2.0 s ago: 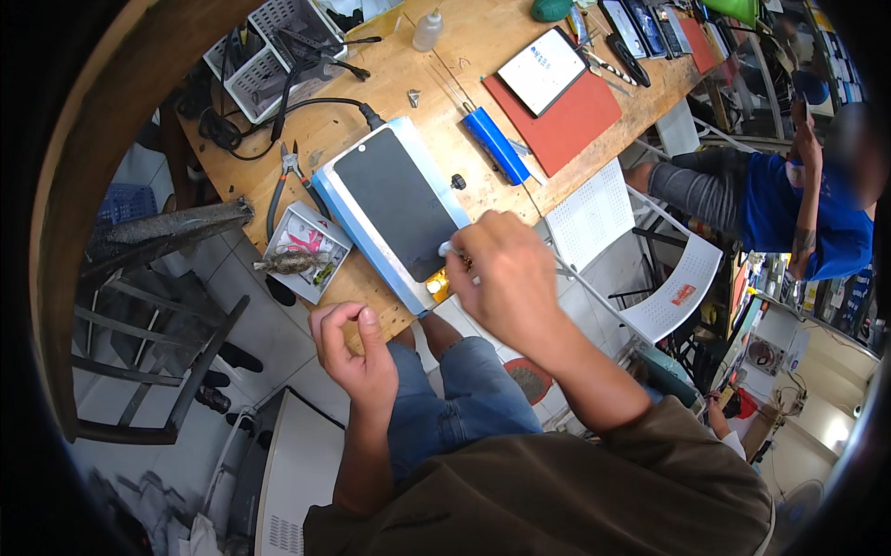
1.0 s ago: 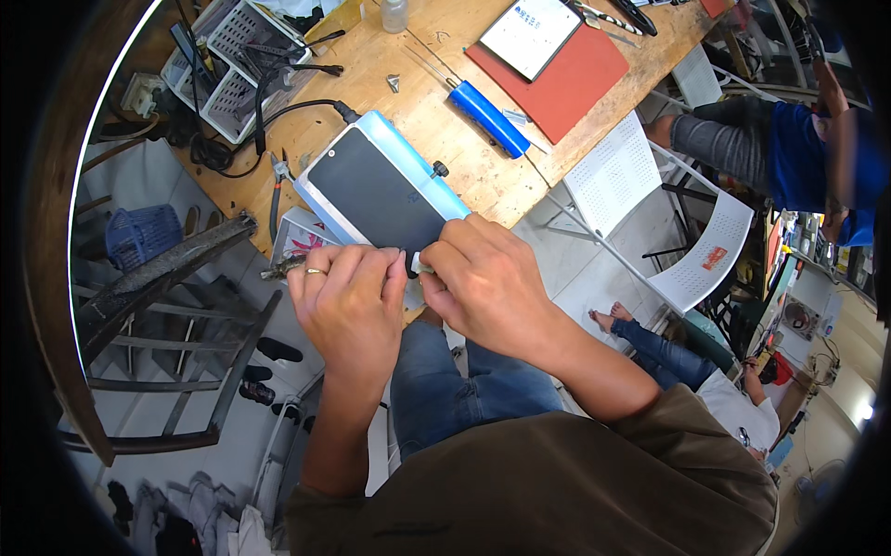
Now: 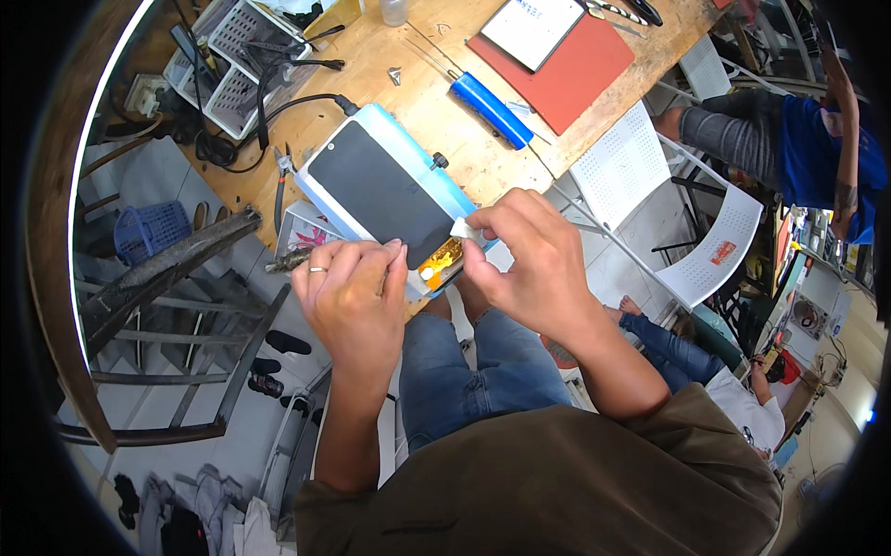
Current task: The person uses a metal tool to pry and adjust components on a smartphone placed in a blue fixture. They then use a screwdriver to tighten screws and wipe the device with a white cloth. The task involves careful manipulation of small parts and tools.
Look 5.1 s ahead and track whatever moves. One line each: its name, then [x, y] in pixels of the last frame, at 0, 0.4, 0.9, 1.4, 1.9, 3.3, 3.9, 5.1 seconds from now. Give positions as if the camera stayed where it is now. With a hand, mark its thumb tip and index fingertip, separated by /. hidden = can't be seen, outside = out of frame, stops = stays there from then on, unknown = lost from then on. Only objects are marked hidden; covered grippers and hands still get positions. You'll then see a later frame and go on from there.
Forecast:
small white wiping cloth: [461, 229] [422, 254] [448, 228] [423, 255] [486, 205] [416, 261] [416, 266] [502, 208]
left hand: [399, 254]/[392, 249] [396, 260]/[394, 245] [341, 288]/[351, 287] [338, 283]/[332, 281] [318, 281]/[315, 281] [336, 299]/[348, 290] [325, 307]/[343, 307] [330, 305]/[340, 311]
right hand: [477, 244]/[480, 227] [441, 265]/[442, 252] [459, 235]/[471, 233] [444, 258]/[453, 255] [474, 239]/[482, 237] [447, 266]/[447, 264] [457, 264]/[461, 257] [484, 211]/[501, 207]

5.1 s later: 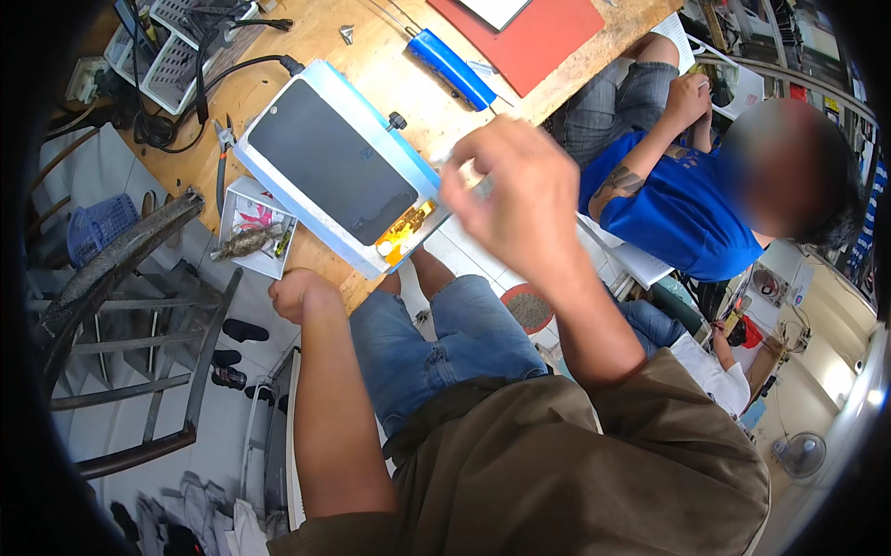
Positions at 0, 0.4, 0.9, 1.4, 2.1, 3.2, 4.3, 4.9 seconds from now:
small white wiping cloth: [466, 172] [365, 240] [431, 176] [375, 237] [410, 198] [334, 306] [324, 294] [457, 154]
right hand: [446, 176]/[465, 171] [391, 243]/[401, 240] [448, 185]/[455, 184] [406, 246]/[408, 242] [422, 230]/[433, 221] [350, 318]/[359, 309] [343, 305]/[347, 298] [453, 177]/[462, 175]

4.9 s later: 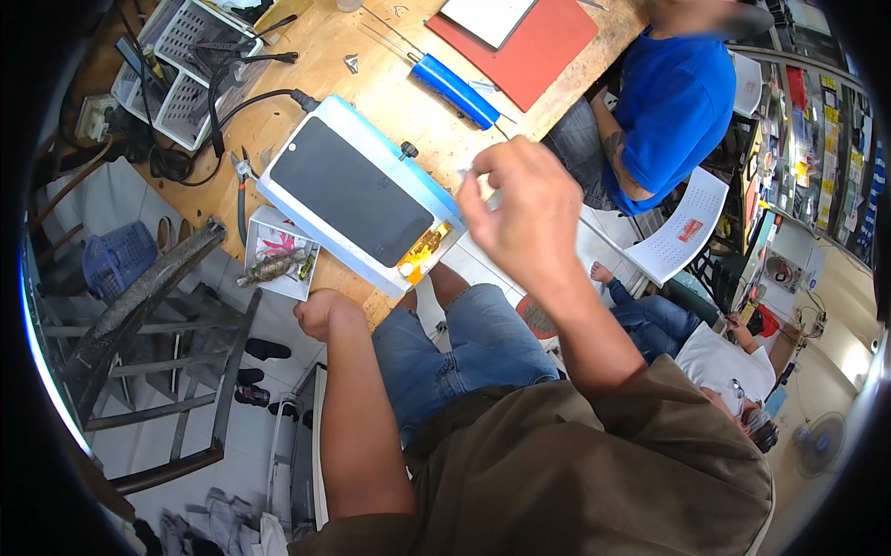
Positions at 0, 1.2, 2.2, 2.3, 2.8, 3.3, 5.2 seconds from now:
small white wiping cloth: [466, 175] [471, 180] [401, 243] [354, 323] [434, 208] [521, 155] [484, 308]
left hand: [302, 308]/[322, 304] [306, 306]/[319, 309] [300, 312]/[316, 308] [303, 314]/[318, 311] [302, 310]/[318, 304] [298, 304]/[316, 309] [321, 300]/[314, 305]
right hand: [465, 198]/[473, 195] [479, 188]/[492, 190] [406, 274]/[414, 268] [370, 336]/[380, 328] [454, 227]/[465, 228] [521, 160]/[535, 161] [487, 315]/[491, 305]

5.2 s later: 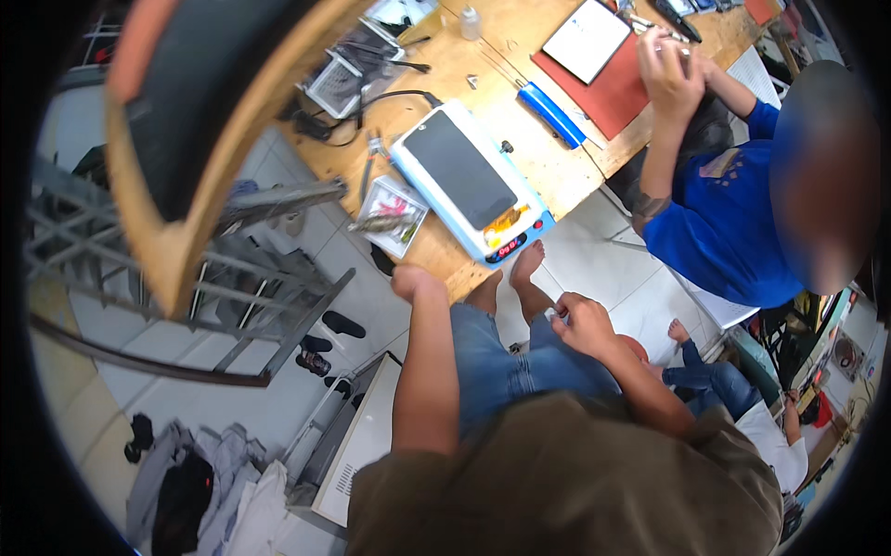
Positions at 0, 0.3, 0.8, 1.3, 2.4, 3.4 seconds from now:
small white wiping cloth: [553, 313] [507, 296] hidden hidden hidden hidden
black phone screen with orange flex cable: [461, 170] [461, 170] [461, 170] [461, 170] [463, 141] [460, 180]
left hand: [409, 281]/[402, 285] [382, 286]/[397, 293] [356, 284]/[354, 286] [383, 191]/[372, 201] [432, 184]/[423, 185] [426, 181]/[438, 168]
right hand: [554, 320]/[560, 312] [507, 305]/[515, 295] [419, 223]/[420, 212] [529, 279]/[532, 272] [477, 183]/[483, 176] [515, 206]/[525, 191]

